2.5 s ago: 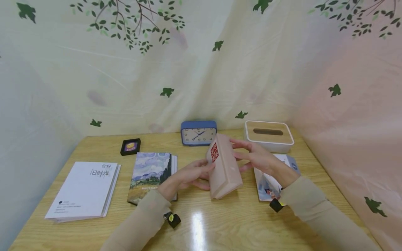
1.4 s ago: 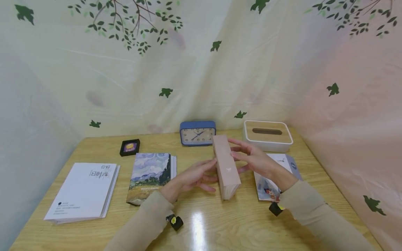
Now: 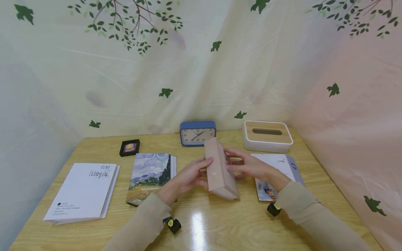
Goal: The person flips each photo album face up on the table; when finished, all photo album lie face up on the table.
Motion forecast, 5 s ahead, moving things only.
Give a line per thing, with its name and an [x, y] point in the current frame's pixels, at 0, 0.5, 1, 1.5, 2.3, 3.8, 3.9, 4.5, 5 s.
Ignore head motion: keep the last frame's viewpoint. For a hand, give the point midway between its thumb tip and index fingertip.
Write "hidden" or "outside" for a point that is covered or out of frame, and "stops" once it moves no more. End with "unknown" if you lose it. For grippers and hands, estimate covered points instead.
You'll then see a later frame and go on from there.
left hand: [215, 158] [210, 163] [206, 164] [205, 166] [202, 167] [224, 155] [230, 156] [256, 170] [260, 174]
right hand: [225, 158] [228, 160] [229, 161] [230, 161] [230, 163] [261, 151] [269, 149] [301, 157] [296, 163]

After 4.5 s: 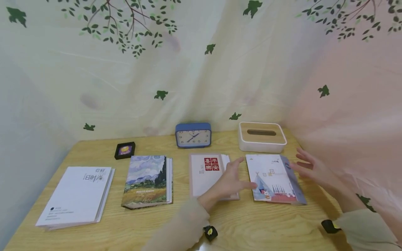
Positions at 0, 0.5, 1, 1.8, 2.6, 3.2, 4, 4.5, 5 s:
white and blue photo album with cartoon tent: [274, 179] [274, 179] [275, 179] [275, 178] [275, 178] [275, 177] [274, 171] [278, 174] [278, 174]
left hand: [251, 169] [255, 174] [256, 176] [256, 176] [256, 176] [257, 176] [270, 171] stops
right hand: [294, 156] [290, 162] [287, 163] [289, 163] [290, 163] [288, 161] [280, 151] [280, 153] [281, 156]

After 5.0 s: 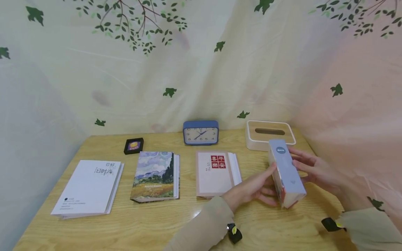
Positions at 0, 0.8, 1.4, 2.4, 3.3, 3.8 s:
left hand: [279, 170] [278, 166] [271, 166] [266, 172] stops
right hand: [289, 156] [285, 160] [283, 165] [289, 165] stops

